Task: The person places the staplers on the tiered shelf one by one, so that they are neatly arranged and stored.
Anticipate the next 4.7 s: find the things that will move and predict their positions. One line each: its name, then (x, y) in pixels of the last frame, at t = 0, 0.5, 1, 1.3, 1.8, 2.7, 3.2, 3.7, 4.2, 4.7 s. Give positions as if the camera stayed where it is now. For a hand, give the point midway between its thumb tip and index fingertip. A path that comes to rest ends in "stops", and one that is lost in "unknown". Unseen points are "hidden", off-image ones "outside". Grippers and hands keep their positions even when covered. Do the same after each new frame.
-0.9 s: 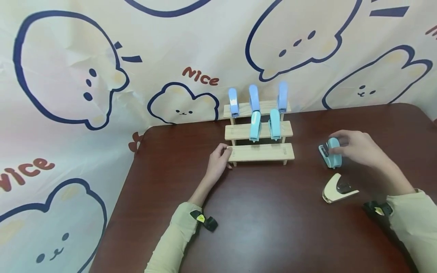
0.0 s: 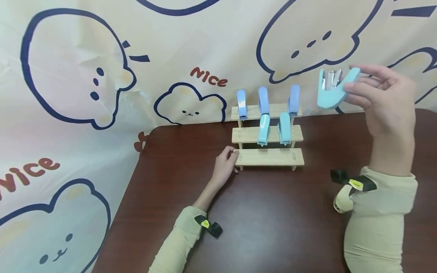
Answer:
turquoise stapler: (335, 90) (311, 91) (286, 102) (278, 108) (266, 115) (259, 121) (257, 124) (258, 127) (259, 130) (257, 131)
right hand: (345, 75) (317, 76) (288, 88) (279, 94) (264, 103) (256, 110) (253, 113) (253, 115) (252, 118) (249, 119)

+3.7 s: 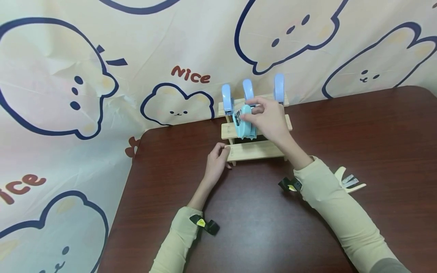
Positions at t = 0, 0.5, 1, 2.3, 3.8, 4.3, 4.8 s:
right hand: (239, 110) (238, 113) (235, 114) (230, 115) stops

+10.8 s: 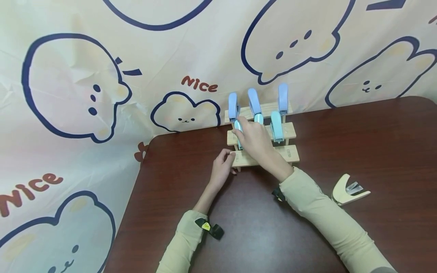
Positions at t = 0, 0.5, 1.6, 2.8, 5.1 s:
cream stapler: (348, 190) (348, 190) (348, 190) (348, 190) (321, 179)
right hand: (231, 124) (231, 124) (230, 124) (229, 124) (307, 169)

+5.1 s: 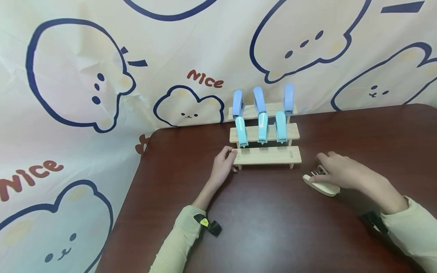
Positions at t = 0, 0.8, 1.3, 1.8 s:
cream stapler: (322, 182) (313, 162) (306, 146) hidden
right hand: (308, 171) (301, 155) (305, 138) unknown

